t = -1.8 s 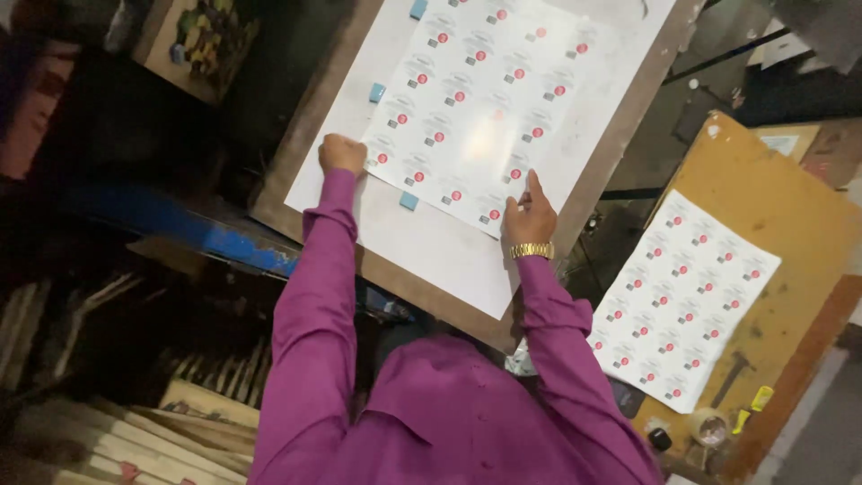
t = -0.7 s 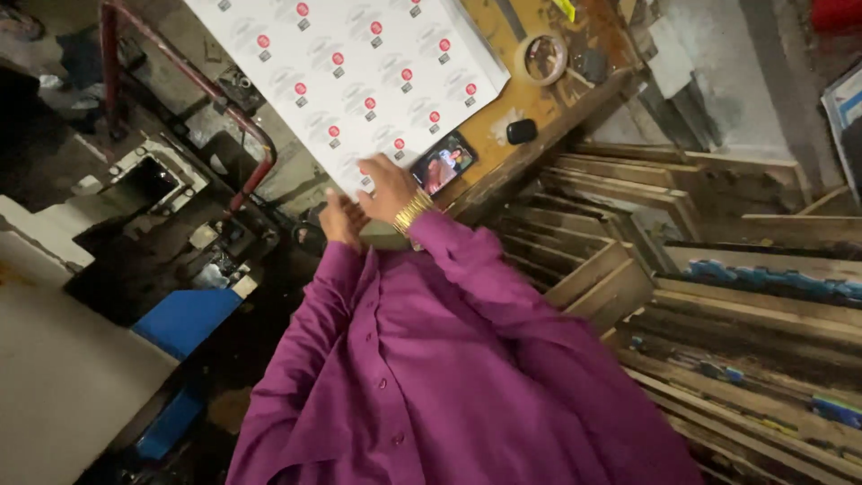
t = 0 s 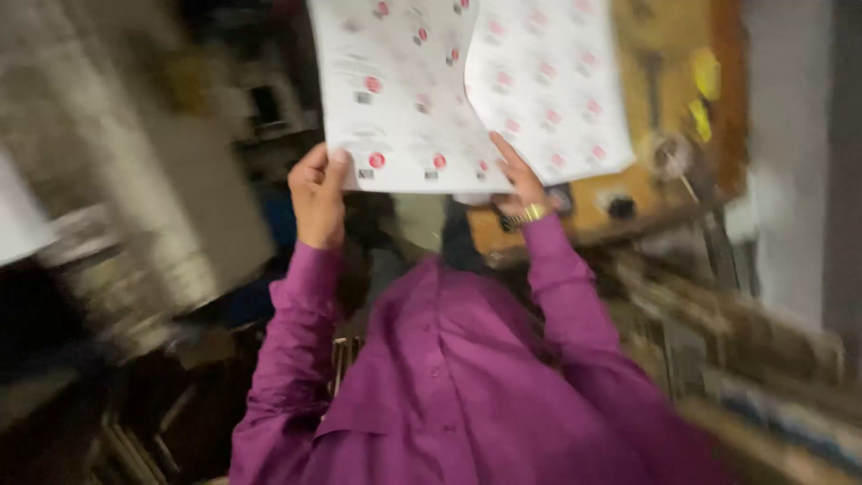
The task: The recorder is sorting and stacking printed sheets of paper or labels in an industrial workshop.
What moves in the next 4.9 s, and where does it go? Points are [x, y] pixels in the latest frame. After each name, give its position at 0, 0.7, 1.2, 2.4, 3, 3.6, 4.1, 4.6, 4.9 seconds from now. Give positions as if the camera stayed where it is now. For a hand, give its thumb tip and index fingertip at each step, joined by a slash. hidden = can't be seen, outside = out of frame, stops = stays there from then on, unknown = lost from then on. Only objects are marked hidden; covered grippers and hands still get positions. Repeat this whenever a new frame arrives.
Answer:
printed label sheet: [404, 74] [154, 94] hidden hidden hidden hidden hidden hidden hidden
printed label sheet: [550, 74] [550, 74] [550, 74] [495, 95] [509, 100] [491, 96] [497, 81] [487, 76] [319, 89]
left hand: [338, 153]/[349, 145] [149, 204]/[152, 209] [163, 257]/[171, 249] [446, 175]/[450, 184] [442, 197]/[445, 195] [408, 219]/[413, 218] [397, 178]/[419, 188] [418, 153]/[423, 146] [280, 191]/[289, 185]
right hand: [498, 168]/[492, 139] [233, 156]/[214, 117] [420, 176]/[439, 130] [485, 180]/[499, 151] [541, 163]/[597, 141] [427, 187]/[441, 160] [434, 172]/[444, 165] [536, 176]/[554, 159] [435, 177]/[424, 155]

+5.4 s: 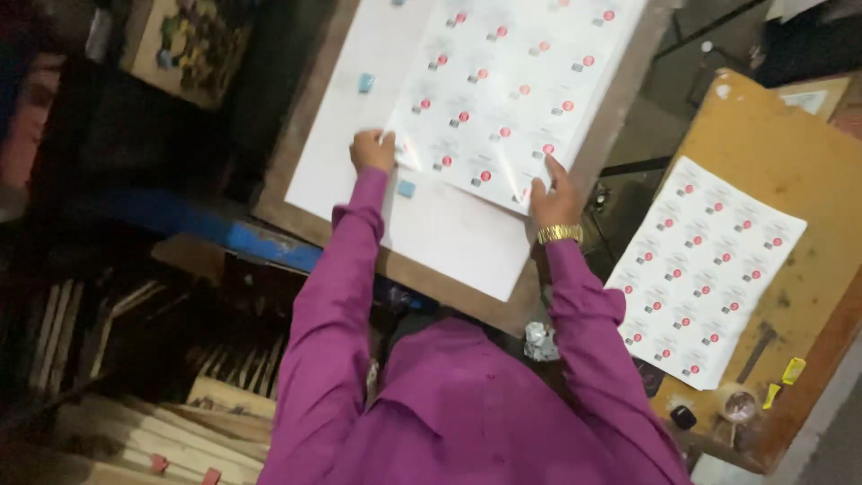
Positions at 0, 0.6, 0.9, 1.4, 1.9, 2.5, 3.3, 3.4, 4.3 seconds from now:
printed label sheet: [509, 84] [606, 133] hidden hidden hidden hidden hidden hidden hidden
printed label sheet: [700, 269] [700, 269] [700, 269] [700, 269] [681, 269] [507, 69] hidden hidden hidden
printed label sheet: hidden hidden hidden hidden [697, 295] [697, 295] [697, 295] [697, 295] [567, 146]
left hand: [391, 132]/[382, 138] [616, 421]/[690, 427] outside [671, 328]/[659, 339] [644, 302]/[646, 294] [393, 134]/[383, 138] [451, 252]/[451, 255] [498, 282]/[496, 285] [582, 239]/[582, 227]
right hand: [542, 181]/[552, 157] [537, 247]/[548, 227] [574, 294]/[609, 281] [582, 300]/[594, 289] [665, 359]/[680, 344] [544, 174]/[549, 154] [586, 295]/[618, 284] [570, 308]/[609, 292] [637, 257]/[655, 241]

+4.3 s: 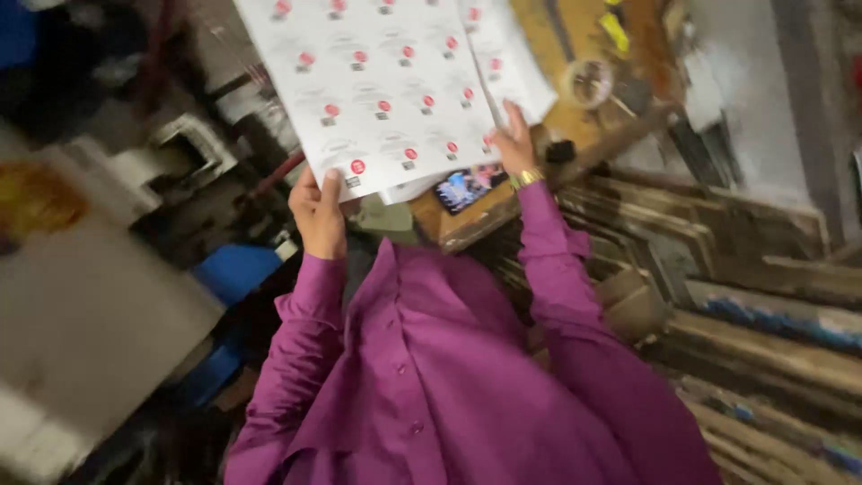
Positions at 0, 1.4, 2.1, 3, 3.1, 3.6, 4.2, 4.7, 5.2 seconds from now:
printed label sheet: [509, 61] [509, 61] [539, 126] [234, 129] [200, 133] outside stops
printed label sheet: hidden hidden hidden [533, 143] [533, 143] [533, 143] [533, 143] [533, 132] [297, 138]
left hand: [335, 174]/[340, 160] [182, 288]/[189, 274] [469, 210]/[476, 214] [267, 206]/[273, 213] [248, 197]/[248, 203] [76, 248]/[69, 238] [423, 261]/[428, 259] [456, 204]/[461, 204] [259, 226]/[271, 223]
right hand: [492, 135]/[502, 107] [469, 201]/[486, 166] [526, 209]/[547, 182] [385, 160]/[378, 137] [344, 168]/[340, 143] [285, 190]/[262, 171] [448, 224]/[464, 190] [564, 214]/[585, 199] [444, 182]/[437, 149]

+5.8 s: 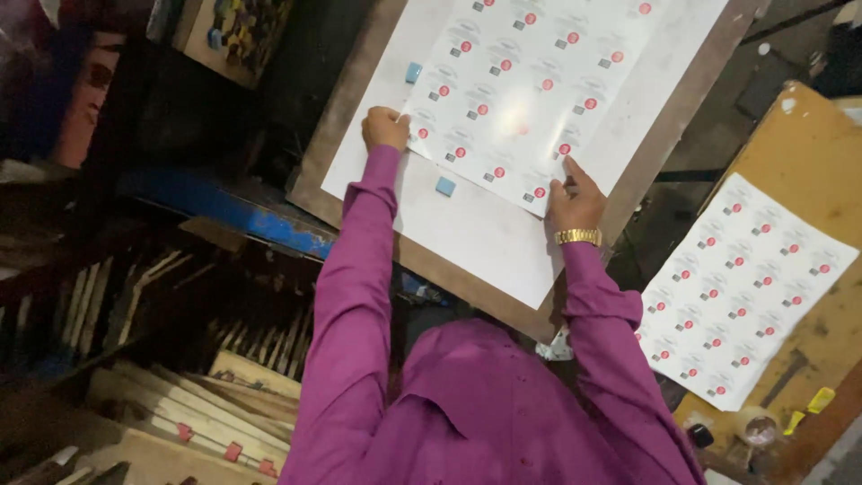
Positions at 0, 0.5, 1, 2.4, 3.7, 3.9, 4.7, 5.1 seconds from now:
printed label sheet: [741, 290] [741, 290] [741, 290] [559, 70] hidden hidden hidden hidden
printed label sheet: hidden hidden hidden [755, 278] [778, 308] [800, 322] [614, 69] [511, 73]
left hand: [407, 118]/[399, 121] [445, 219]/[450, 213] [587, 323]/[584, 324] [427, 106]/[419, 112] [634, 305]/[629, 313] [668, 317]/[662, 318] [463, 137]/[461, 141] [380, 128]/[374, 128]
right hand: [556, 183]/[572, 159] [627, 280]/[658, 259] [620, 314]/[644, 295] [572, 178]/[598, 150] [659, 326]/[683, 314] [702, 376]/[728, 375] [632, 191]/[642, 170] [567, 190]/[579, 159]

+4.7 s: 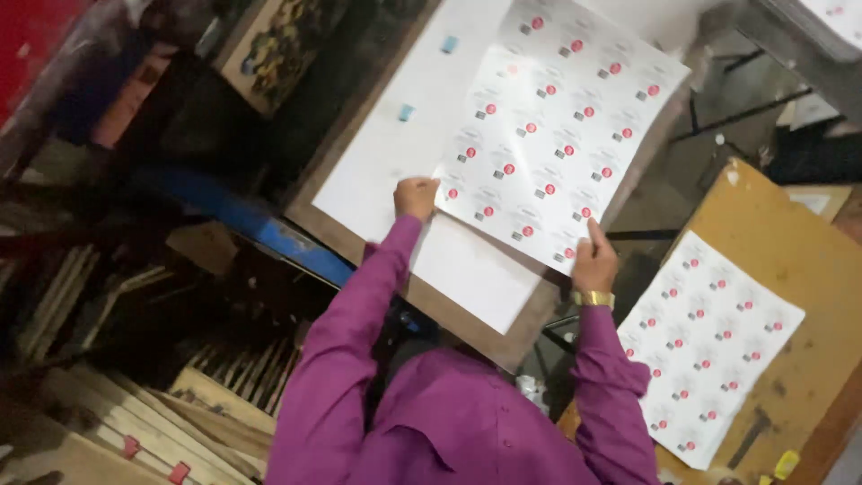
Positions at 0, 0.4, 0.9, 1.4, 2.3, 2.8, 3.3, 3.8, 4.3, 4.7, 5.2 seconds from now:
printed label sheet: [559, 128] [472, 122] [472, 122] [472, 122] [472, 122] hidden hidden hidden hidden hidden hidden
printed label sheet: [703, 348] [703, 348] [703, 348] [707, 353] [611, 185] [497, 124] hidden hidden hidden [410, 103] hidden
printed label sheet: hidden hidden hidden hidden [706, 350] [706, 350] [706, 350] [702, 349] [690, 337] [600, 194] [499, 133]
left hand: [437, 181]/[435, 185] [364, 169]/[359, 169] [510, 329]/[513, 319] [590, 384]/[591, 373] [491, 233]/[490, 236] [376, 165]/[371, 166] [531, 310]/[535, 306] [583, 354]/[579, 357] [656, 358]/[655, 354] [499, 244]/[501, 248] [398, 155]/[391, 157]
right hand: [585, 240]/[593, 222] [524, 232]/[535, 205] [575, 360]/[622, 353] [599, 370]/[628, 355] [629, 295]/[633, 273] [529, 230]/[542, 207] [590, 355]/[631, 346] [599, 361]/[623, 348] [631, 407]/[638, 392] [633, 297]/[629, 274] [528, 218]/[540, 201]

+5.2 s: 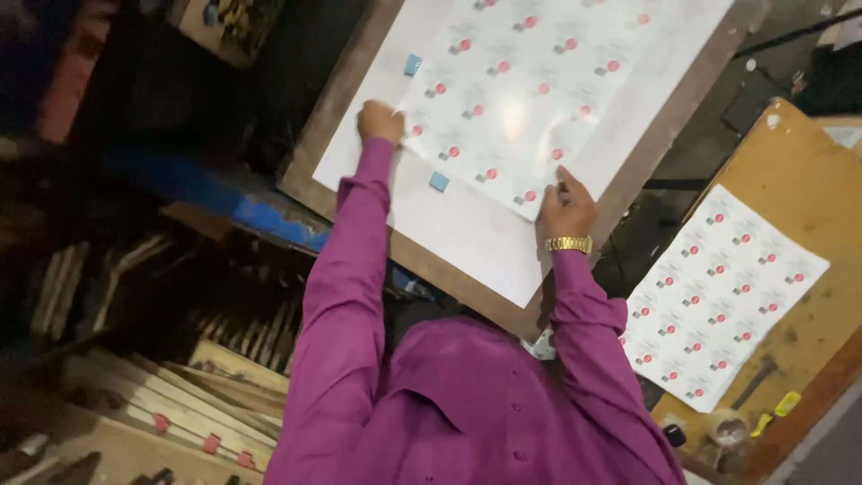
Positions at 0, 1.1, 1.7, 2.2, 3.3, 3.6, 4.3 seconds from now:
printed label sheet: [721, 296] [721, 315] [719, 297] [588, 102] hidden hidden hidden
printed label sheet: hidden hidden [729, 326] [729, 326] [729, 326] [682, 293] [661, 228]
left hand: [401, 114]/[393, 116] [600, 351]/[600, 331] [670, 316]/[673, 302] [453, 140]/[450, 147] [574, 338]/[575, 335] [590, 336]/[595, 326] [638, 292]/[631, 288]
right hand: [550, 188]/[564, 169] [642, 331]/[670, 326] [652, 364]/[657, 347] [614, 212]/[621, 187] [587, 318]/[625, 303] [609, 313]/[642, 298] [660, 327]/[663, 301]

